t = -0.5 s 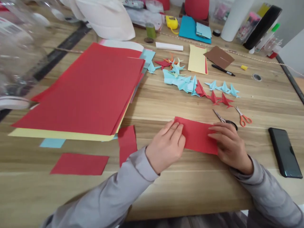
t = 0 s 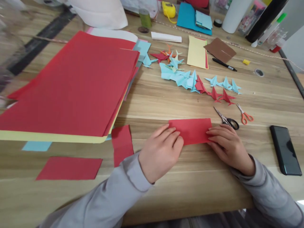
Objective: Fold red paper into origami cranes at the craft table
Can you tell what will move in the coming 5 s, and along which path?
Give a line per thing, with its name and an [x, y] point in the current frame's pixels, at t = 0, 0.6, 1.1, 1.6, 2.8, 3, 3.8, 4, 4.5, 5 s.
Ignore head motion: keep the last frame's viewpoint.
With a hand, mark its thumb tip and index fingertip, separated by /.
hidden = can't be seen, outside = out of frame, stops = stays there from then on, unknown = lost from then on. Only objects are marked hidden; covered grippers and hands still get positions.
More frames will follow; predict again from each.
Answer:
small red paper sheet: [191, 131] [193, 135] [195, 136] [195, 138] [191, 139] [191, 138] [192, 139] [192, 139] [193, 138] [192, 133]
left hand: [179, 140]/[180, 140] [174, 134]/[175, 128] [201, 167]/[195, 144] [201, 170]/[194, 146] [198, 170]/[194, 146] [198, 170]/[193, 146] [199, 171]/[194, 145] [200, 171]/[194, 145] [199, 169]/[194, 144] [199, 163]/[194, 140]
right hand: [209, 141]/[207, 142] [208, 132]/[216, 138] [208, 132]/[215, 138] [212, 137]/[212, 129] [211, 136]/[208, 135] [210, 135]/[208, 134] [210, 136]/[209, 136] [210, 137]/[209, 136] [201, 146]/[198, 139] [194, 150]/[195, 139]

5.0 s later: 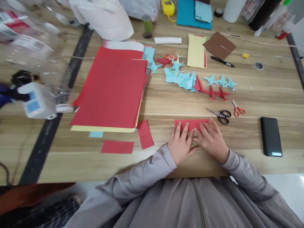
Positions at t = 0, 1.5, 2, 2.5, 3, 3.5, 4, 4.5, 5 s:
small red paper sheet: [192, 125] [192, 124] [191, 121] [193, 127] [194, 117] [193, 127] [194, 123] [193, 123] [194, 126]
left hand: [197, 146]/[194, 130] [173, 137]/[177, 129] [192, 129]/[191, 127] [193, 131]/[190, 130] [172, 119]/[174, 120] [193, 130]/[193, 129] [183, 125]/[188, 125] [184, 126]/[188, 125] [188, 129]/[190, 128]
right hand: [194, 137]/[195, 129] [208, 133]/[205, 132] [194, 129]/[195, 129] [199, 129]/[194, 131] [208, 122]/[204, 123] [197, 130]/[193, 131] [203, 125]/[200, 127] [200, 126]/[197, 125] [201, 126]/[198, 128]

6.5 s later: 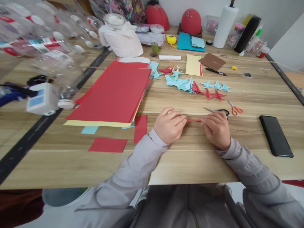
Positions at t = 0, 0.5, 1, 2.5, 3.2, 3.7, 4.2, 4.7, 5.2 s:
small red paper sheet: [194, 119] [193, 122] [191, 115] [199, 127] [198, 126] [196, 123] [193, 111] [193, 122] [198, 137]
left hand: [185, 122]/[188, 122] [185, 124]/[189, 124] [171, 112]/[176, 111] [205, 135]/[202, 120] [191, 132]/[197, 125] [194, 126]/[194, 123] [184, 111]/[180, 108] [186, 118]/[183, 109] [191, 120]/[191, 116]
right hand: [203, 121]/[200, 123] [201, 122]/[199, 122] [211, 114]/[209, 115] [200, 123]/[203, 127] [205, 117]/[206, 119] [207, 116]/[210, 116] [209, 115]/[214, 112] [205, 119]/[207, 118] [197, 124]/[197, 123]

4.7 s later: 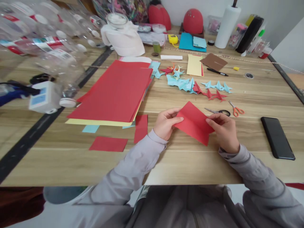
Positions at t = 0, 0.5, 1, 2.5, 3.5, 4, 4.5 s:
small red paper sheet: [194, 122] [199, 138] [201, 134] [196, 138] stops
left hand: [187, 118]/[184, 109] [192, 121]/[192, 117] stops
right hand: [206, 120]/[208, 119] [198, 125]/[198, 123] [201, 122]/[202, 122] [199, 127]/[191, 126] stops

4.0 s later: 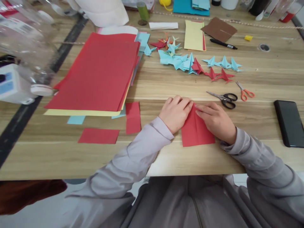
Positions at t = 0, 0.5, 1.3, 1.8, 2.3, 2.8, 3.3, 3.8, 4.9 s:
left hand: [190, 109]/[193, 104] [189, 109]/[193, 102] [193, 112]/[194, 103] [194, 112]/[195, 103] [194, 113]/[195, 104] stops

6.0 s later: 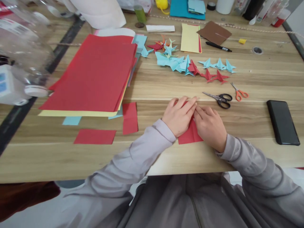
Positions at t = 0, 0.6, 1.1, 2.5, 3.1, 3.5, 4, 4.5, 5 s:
small red paper sheet: [192, 127] [193, 126] [192, 125] [194, 123] [197, 121] [192, 122] [192, 125] stops
left hand: [192, 114]/[197, 106] [193, 115]/[196, 104] [192, 115]/[190, 100] [191, 117]/[192, 114] [194, 120]/[193, 111] [179, 106]/[181, 99] [187, 115]/[194, 102] [184, 113]/[191, 112] [187, 114]/[191, 113]
right hand: [196, 118]/[191, 110] [196, 118]/[191, 110] [196, 118]/[193, 111] [194, 112]/[189, 103] [208, 113]/[202, 111] [194, 113]/[189, 108] [193, 114]/[186, 109] [193, 113]/[189, 106] [195, 109]/[192, 106]

